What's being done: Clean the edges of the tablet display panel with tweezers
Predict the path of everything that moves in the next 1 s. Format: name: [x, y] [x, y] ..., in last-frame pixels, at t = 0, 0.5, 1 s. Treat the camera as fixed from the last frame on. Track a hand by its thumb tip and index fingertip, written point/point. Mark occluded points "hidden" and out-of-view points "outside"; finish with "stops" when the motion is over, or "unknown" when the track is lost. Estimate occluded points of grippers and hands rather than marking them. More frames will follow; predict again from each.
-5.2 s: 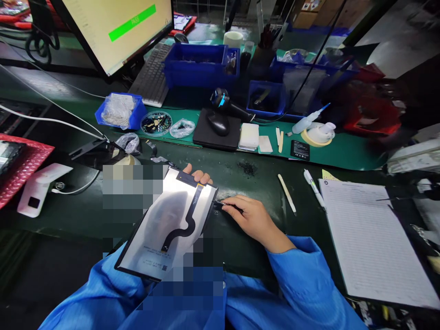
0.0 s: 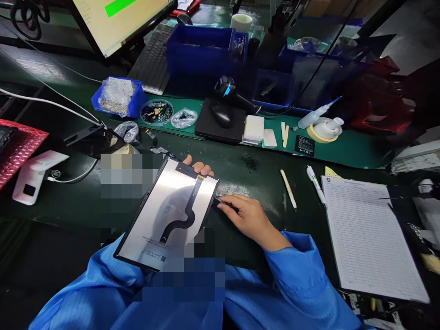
black tweezers: [226, 204] [224, 206] [218, 214]
right hand: [220, 204]/[214, 202] [220, 208]/[214, 206] [219, 217]/[212, 216]

